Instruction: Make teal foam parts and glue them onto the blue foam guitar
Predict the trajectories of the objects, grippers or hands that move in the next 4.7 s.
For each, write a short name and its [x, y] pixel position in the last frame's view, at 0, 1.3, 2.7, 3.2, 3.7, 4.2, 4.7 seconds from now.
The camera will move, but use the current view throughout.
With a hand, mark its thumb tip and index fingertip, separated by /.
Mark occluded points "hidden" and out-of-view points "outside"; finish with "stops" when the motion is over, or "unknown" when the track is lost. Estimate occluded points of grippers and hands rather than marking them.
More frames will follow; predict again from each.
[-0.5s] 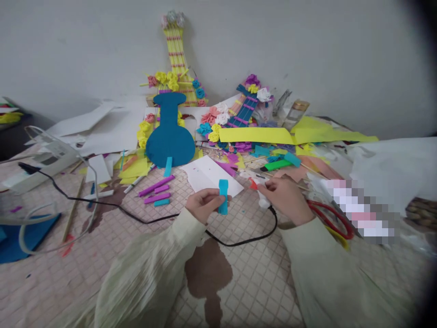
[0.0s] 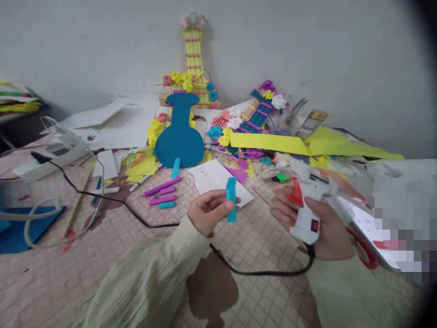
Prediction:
teal foam strip: [231, 200] [222, 196] [223, 197] [221, 194] [220, 194] [219, 187] [230, 197]
white hot glue gun: [309, 193] hidden hidden hidden hidden [278, 196] [231, 202]
left hand: [236, 204]/[230, 195] [224, 199]/[224, 195] [225, 200]/[226, 196] [222, 198]/[221, 195] [221, 197]/[220, 194] [217, 193]/[218, 190] [226, 204]/[226, 198]

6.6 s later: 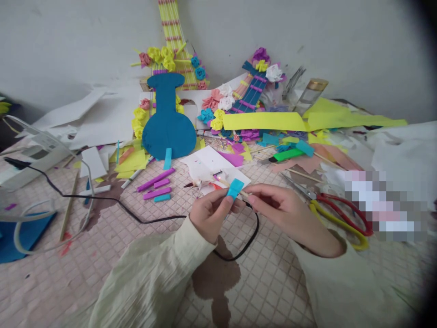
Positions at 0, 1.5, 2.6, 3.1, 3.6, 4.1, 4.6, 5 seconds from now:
teal foam strip: [234, 191] [229, 203] [229, 201] [228, 199] [230, 195] stops
left hand: [235, 197]/[241, 192] [235, 199]/[245, 197] [235, 197]/[243, 193] [233, 196]/[241, 194] [234, 196]/[237, 198] [233, 195]/[235, 202] [233, 197]/[236, 199] [233, 196]/[237, 198]

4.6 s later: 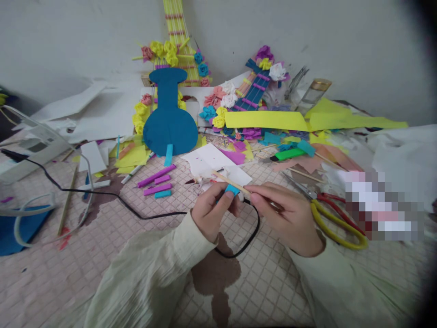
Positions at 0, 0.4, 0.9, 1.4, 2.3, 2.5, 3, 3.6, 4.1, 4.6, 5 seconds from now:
teal foam strip: [232, 190] [233, 190] [230, 188] [230, 188] [230, 188] [231, 189] [236, 194] [238, 196] stops
thin wooden stick: [241, 190] [241, 187] [238, 185] [239, 185] [283, 164] [275, 173] [291, 177] [274, 167] [273, 171] [278, 180] [278, 180]
left hand: [236, 193]/[239, 196] [236, 192]/[240, 195] [234, 191]/[238, 188] [235, 190]/[237, 187] [234, 191]/[238, 188] [233, 191]/[237, 187] [238, 196]/[242, 193] [240, 198]/[243, 196] [245, 198]/[244, 197] [243, 196]/[245, 190] [243, 201]/[245, 189]
right hand: [253, 199]/[243, 192] [254, 197]/[244, 190] [251, 192]/[242, 190] [250, 196]/[243, 191] [285, 167]/[276, 170] [275, 174]/[271, 174] [285, 166]/[281, 167] [280, 175]/[268, 158] [274, 178]/[269, 167] [249, 206]/[234, 191] [250, 206]/[234, 193]

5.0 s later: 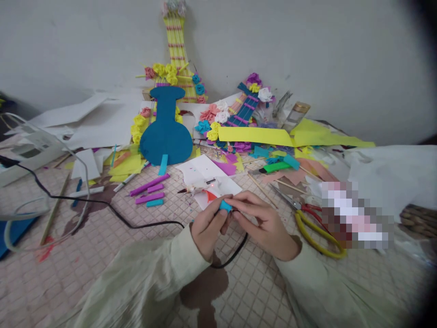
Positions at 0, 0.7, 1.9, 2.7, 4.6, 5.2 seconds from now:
teal foam strip: [226, 207] [231, 209] [223, 207] [228, 207] [192, 186] [168, 179]
scissors with red and yellow handles: [309, 220] [309, 220] [309, 220] [309, 220] hidden [231, 216]
left hand: [230, 209]/[234, 199] [238, 214]/[231, 195] [230, 212]/[227, 200] [233, 215]/[230, 201] [204, 188]/[196, 179] [178, 179]/[174, 172]
right hand: [237, 215]/[223, 202] [237, 205]/[229, 202] [235, 216]/[222, 203] [240, 206]/[232, 204] unknown

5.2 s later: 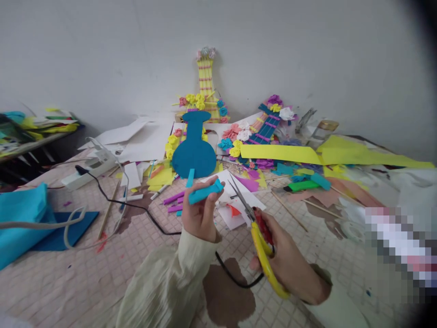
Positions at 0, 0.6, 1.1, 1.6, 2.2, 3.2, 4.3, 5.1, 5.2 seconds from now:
teal foam strip: [206, 192] [210, 198] [217, 203] [220, 205] [220, 206] [221, 206] [221, 205] stops
left hand: [214, 193]/[210, 187] [219, 199]/[212, 192] [227, 203]/[219, 196] [229, 207]/[222, 199] [231, 209]/[223, 199] [232, 209]/[225, 198] [232, 208]/[224, 196] [229, 204]/[222, 193] [231, 204]/[224, 193]
right hand: [249, 252]/[252, 212] [244, 261]/[250, 222] [244, 258]/[252, 222] [245, 257]/[252, 226] [246, 257]/[251, 223] [246, 257]/[250, 226] [255, 250]/[249, 227] [254, 249]/[248, 232] [252, 253]/[249, 238]

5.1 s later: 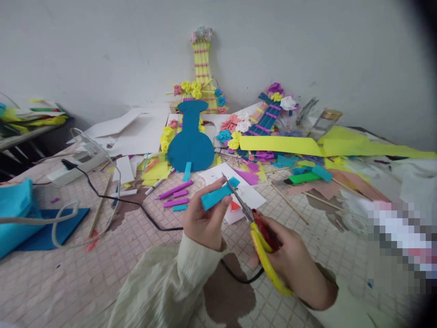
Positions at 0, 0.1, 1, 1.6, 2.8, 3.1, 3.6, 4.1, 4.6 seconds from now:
teal foam strip: [217, 196] [217, 197] [219, 187] [215, 185] [199, 176] [206, 179] [223, 192] [242, 209] [248, 214]
scissors with red and yellow handles: [257, 230] [258, 231] [310, 210] [350, 250] hidden hidden [372, 261] stops
small teal foam offcut: hidden hidden [232, 225] [232, 225] [260, 190] hidden hidden hidden hidden
left hand: [229, 198]/[221, 186] [231, 199]/[222, 186] [229, 188]/[224, 183] [225, 187]/[220, 181] [209, 176]/[204, 172] [215, 180]/[211, 174] [236, 194]/[228, 186] [250, 210]/[244, 203] [254, 218]/[252, 211]
right hand: [254, 244]/[248, 227] [253, 248]/[249, 233] [305, 222]/[314, 206] [344, 247]/[342, 240] [256, 196]/[256, 188] [271, 170]/[272, 168] [258, 183]/[252, 179] [259, 206]/[253, 205] [260, 210]/[256, 213]

